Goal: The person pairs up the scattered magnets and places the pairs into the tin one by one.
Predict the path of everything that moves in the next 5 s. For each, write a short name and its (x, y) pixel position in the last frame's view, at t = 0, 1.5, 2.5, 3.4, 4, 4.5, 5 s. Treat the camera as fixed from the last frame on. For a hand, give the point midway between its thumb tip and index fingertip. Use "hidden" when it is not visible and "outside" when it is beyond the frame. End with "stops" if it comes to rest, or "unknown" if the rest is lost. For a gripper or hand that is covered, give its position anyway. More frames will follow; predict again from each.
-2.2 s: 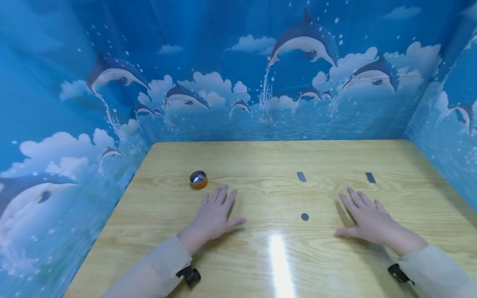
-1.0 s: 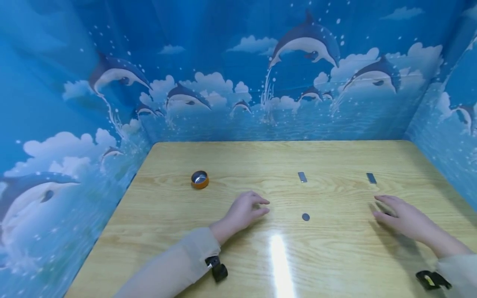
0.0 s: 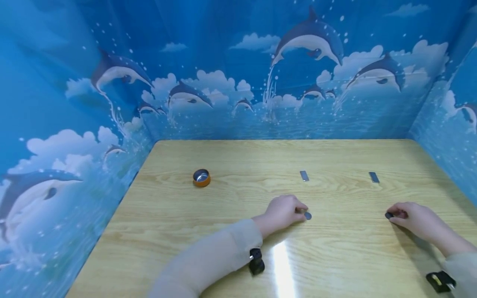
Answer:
round dark magnet: (308, 216) (328, 217) (347, 221) (351, 221) stops
round dark magnet: (389, 215) (376, 218) (367, 218) (361, 220) (356, 220) stops
left hand: (308, 215) (329, 218) (348, 221) (353, 220) (355, 219) (353, 219) (317, 211)
right hand: (388, 218) (376, 221) (367, 220) (361, 222) (354, 223) stops

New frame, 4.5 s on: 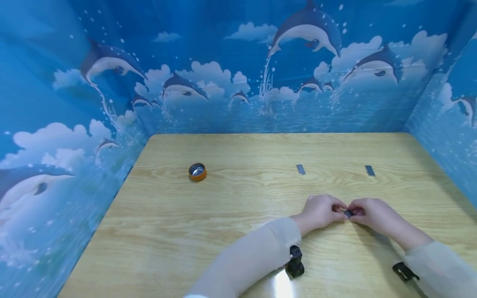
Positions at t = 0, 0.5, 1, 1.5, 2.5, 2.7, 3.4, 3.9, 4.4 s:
round dark magnet: (347, 214) (349, 213) (353, 212) (355, 212) (355, 212) (355, 212) (352, 211) (340, 204) (328, 198)
round dark magnet: (350, 214) (351, 213) (354, 212) (356, 212) (356, 212) (356, 212) (353, 211) (341, 204) (330, 198)
left hand: (349, 213) (313, 205) (270, 194) (234, 183) (187, 172) (191, 169) (197, 172) stops
right hand: (348, 216) (351, 217) (355, 217) (356, 217) (357, 218) (356, 217) (353, 215) (340, 206) (329, 201)

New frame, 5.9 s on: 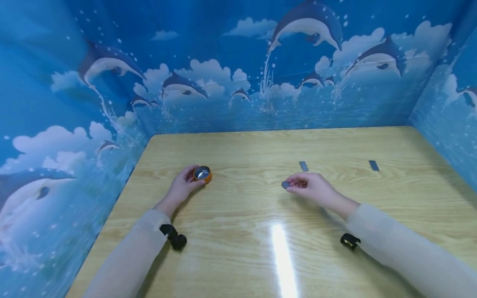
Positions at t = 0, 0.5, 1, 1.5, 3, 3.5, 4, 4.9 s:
round dark magnet: (285, 185) (265, 176) (247, 173) (232, 171) hidden hidden hidden hidden
round dark magnet: (286, 185) (266, 176) (249, 173) (233, 171) hidden hidden hidden hidden
right hand: (286, 186) (265, 178) (248, 174) (232, 173) (207, 175) (205, 176) (208, 175) (235, 170)

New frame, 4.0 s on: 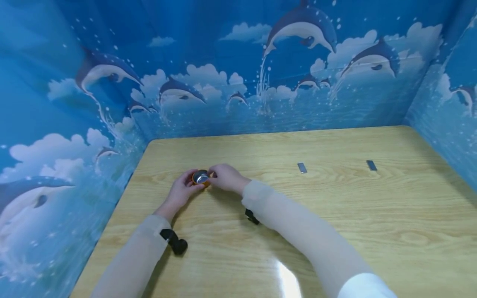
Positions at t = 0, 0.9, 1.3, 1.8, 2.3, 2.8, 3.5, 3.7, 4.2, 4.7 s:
right hand: (206, 178) (233, 173) (248, 171) (274, 175) (298, 175) (332, 171) (355, 170) (359, 169) (370, 167) (375, 168)

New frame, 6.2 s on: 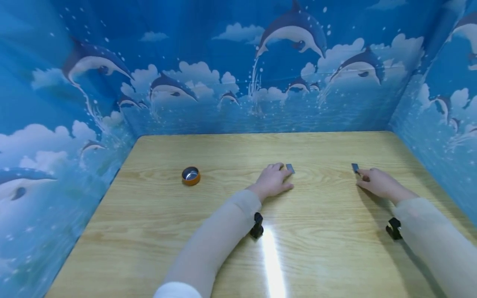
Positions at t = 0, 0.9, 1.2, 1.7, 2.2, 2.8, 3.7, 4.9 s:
rectangular silver magnet: (290, 169) (292, 172) (295, 176) (300, 176) (300, 177) (301, 177) (304, 178) (310, 178)
rectangular silver magnet: (356, 168) (355, 172) (352, 176) (349, 177) (348, 177) (344, 177) (328, 177) (322, 177)
left hand: (294, 178) (291, 171) (296, 174) (300, 175) (300, 175) (301, 176) (304, 176) (310, 177)
right hand: (357, 177) (352, 173) (351, 176) (348, 177) (348, 177) (344, 177) (328, 177) (322, 178)

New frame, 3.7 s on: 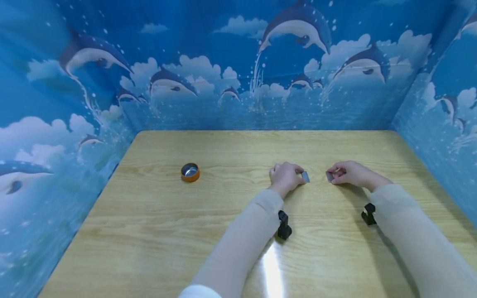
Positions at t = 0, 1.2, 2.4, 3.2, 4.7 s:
rectangular silver magnet: (329, 176) (324, 177) (320, 177) stops
left hand: (305, 175) (311, 176) (311, 175) (282, 181) (202, 188)
right hand: (329, 176) (324, 177) (319, 178) stops

